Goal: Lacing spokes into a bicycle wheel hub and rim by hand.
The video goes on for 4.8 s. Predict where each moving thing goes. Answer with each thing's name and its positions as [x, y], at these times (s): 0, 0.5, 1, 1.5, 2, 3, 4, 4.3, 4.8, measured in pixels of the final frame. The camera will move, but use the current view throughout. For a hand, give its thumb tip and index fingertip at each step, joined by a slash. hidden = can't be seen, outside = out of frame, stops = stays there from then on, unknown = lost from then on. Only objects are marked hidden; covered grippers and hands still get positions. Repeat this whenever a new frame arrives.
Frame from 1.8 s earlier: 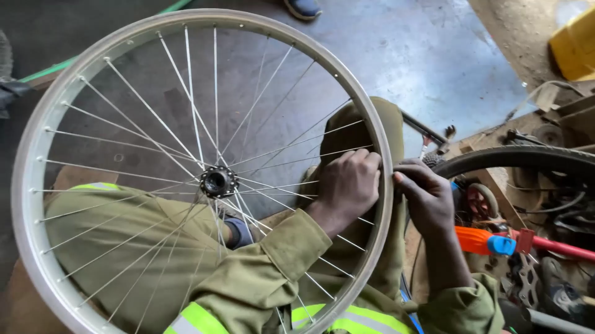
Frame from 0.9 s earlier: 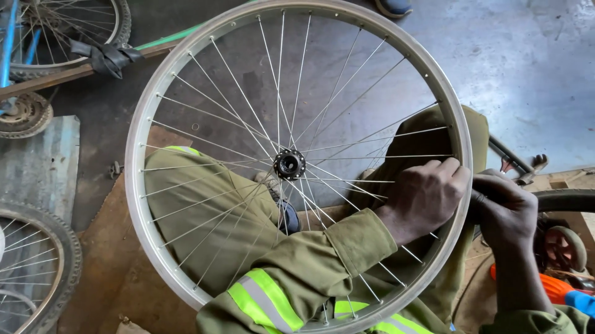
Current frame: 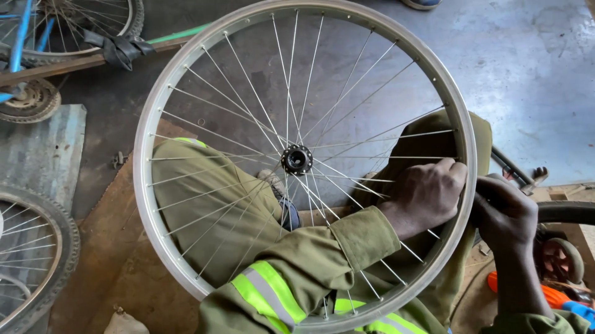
left hand: [452, 182]/[453, 187] [452, 184]/[451, 187] [450, 179]/[450, 187] [454, 181]/[452, 187] [462, 186]/[452, 189] [454, 185]/[452, 189] [417, 233]/[398, 241] [414, 233]/[395, 243] [401, 239]/[387, 243]
right hand: [467, 190]/[469, 179] [465, 189]/[467, 183] [463, 188]/[467, 185] [465, 192]/[470, 181] [465, 192]/[471, 182] [465, 190]/[468, 185] [481, 197]/[481, 189] [453, 197]/[452, 193] [454, 194]/[454, 195]

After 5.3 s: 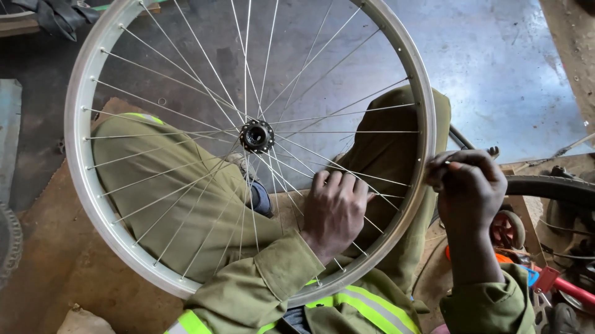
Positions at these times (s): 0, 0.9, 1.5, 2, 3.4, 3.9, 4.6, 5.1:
thin steel spoke: [316, 176] [314, 163] [318, 155] [323, 153] [335, 155] [336, 157] [337, 157] [342, 155]
left hand: [375, 192]/[358, 193] [369, 184]/[358, 180] [389, 165]/[382, 139] [383, 157]/[383, 160] [396, 157]/[398, 160] [395, 160]/[400, 162] [398, 159]/[404, 159] [417, 153]/[418, 154]
right hand: [450, 163]/[450, 163] [399, 177]/[397, 175] [404, 157]/[407, 154] [448, 155]/[452, 148] [435, 160]/[437, 153] [432, 164]/[431, 154] [429, 162]/[431, 153] [437, 165]/[433, 159]

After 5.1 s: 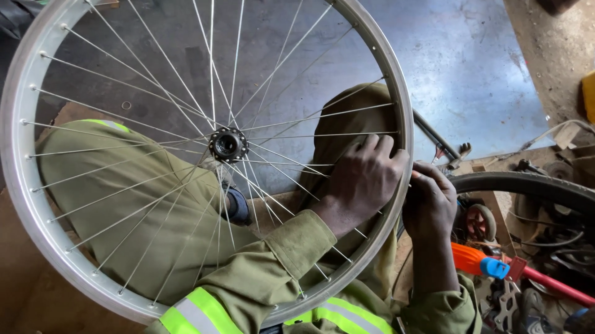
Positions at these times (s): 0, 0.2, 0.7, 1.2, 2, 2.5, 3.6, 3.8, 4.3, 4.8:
left hand: [392, 162]/[393, 162] [395, 162]/[393, 164] [388, 164]/[388, 163] [385, 163]/[381, 165] [385, 163]/[381, 167] [384, 165]/[381, 170] [378, 167]/[380, 169] [380, 165]/[386, 161] [380, 167]/[383, 163] [382, 170]/[380, 162]
right hand: [412, 171]/[408, 165] [408, 171]/[409, 154] [400, 175]/[404, 165] [398, 173]/[403, 161] [400, 168]/[400, 162] [404, 168]/[404, 162] stops

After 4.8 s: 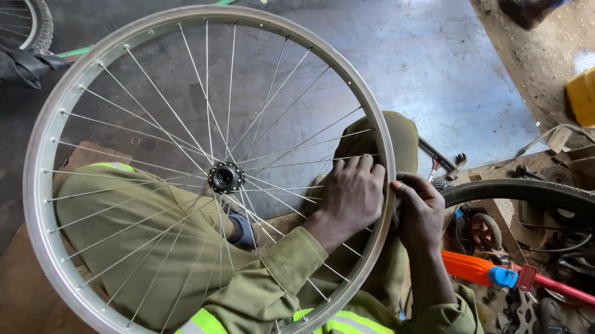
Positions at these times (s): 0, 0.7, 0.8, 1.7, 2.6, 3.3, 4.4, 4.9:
silver spoked bicycle wheel: [225, 178] [225, 179] [224, 178] [225, 178] [225, 178] [223, 182] [212, 186] [212, 188]
thin steel spoke: hidden hidden hidden hidden hidden hidden [244, 234] [235, 242]
left hand: [375, 189]/[372, 181] [370, 184]/[374, 183] [374, 181]/[374, 182] [378, 182]/[374, 184] [371, 185]/[375, 183] [381, 189]/[371, 192] [243, 245]/[231, 224] [231, 267]/[223, 228]
right hand: [398, 184]/[397, 178] [396, 185]/[396, 181] [396, 184]/[396, 181] [397, 185]/[394, 179] [396, 187]/[393, 179] [388, 188]/[390, 197] [314, 236]/[318, 217] [323, 233]/[312, 221]

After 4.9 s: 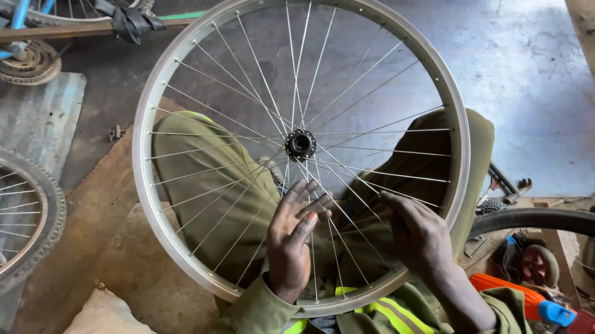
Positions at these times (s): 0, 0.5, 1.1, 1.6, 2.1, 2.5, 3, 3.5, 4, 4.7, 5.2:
silver spoked bicycle wheel: [299, 145] [297, 144] [299, 144] [310, 125] [305, 123] stops
thin steel spoke: [316, 195] [315, 192] [335, 203] [351, 191] [364, 186] [360, 186] stops
small dark spoke wrench: hidden hidden [455, 248] [422, 276] hidden hidden hidden hidden hidden hidden hidden
left hand: [312, 215]/[304, 182] [321, 218]/[317, 189] [371, 240]/[370, 250] [410, 227]/[407, 231] [432, 230]/[418, 235] [417, 230]/[402, 235] [416, 228]/[404, 232] [412, 229]/[406, 233] [425, 227]/[414, 232] [424, 230]/[411, 235] [420, 229]/[407, 235]
right hand: [390, 211]/[382, 196] [381, 216]/[383, 190] [456, 228]/[456, 220] [428, 254]/[431, 239] [423, 244]/[424, 238] [420, 244]/[424, 234] stops

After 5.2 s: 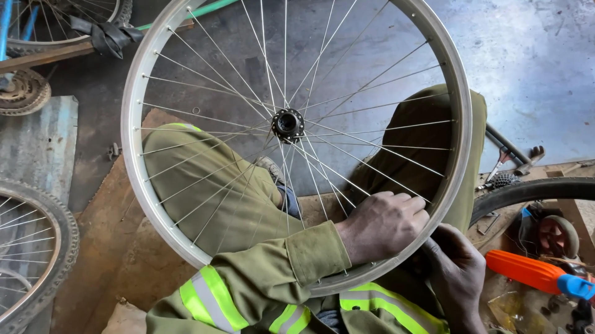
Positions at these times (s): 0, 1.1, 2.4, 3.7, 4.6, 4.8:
left hand: [420, 222]/[408, 229] [407, 226]/[404, 234] [423, 226]/[408, 229] [423, 224]/[419, 224] [425, 223]/[414, 230] [428, 223]/[417, 227]

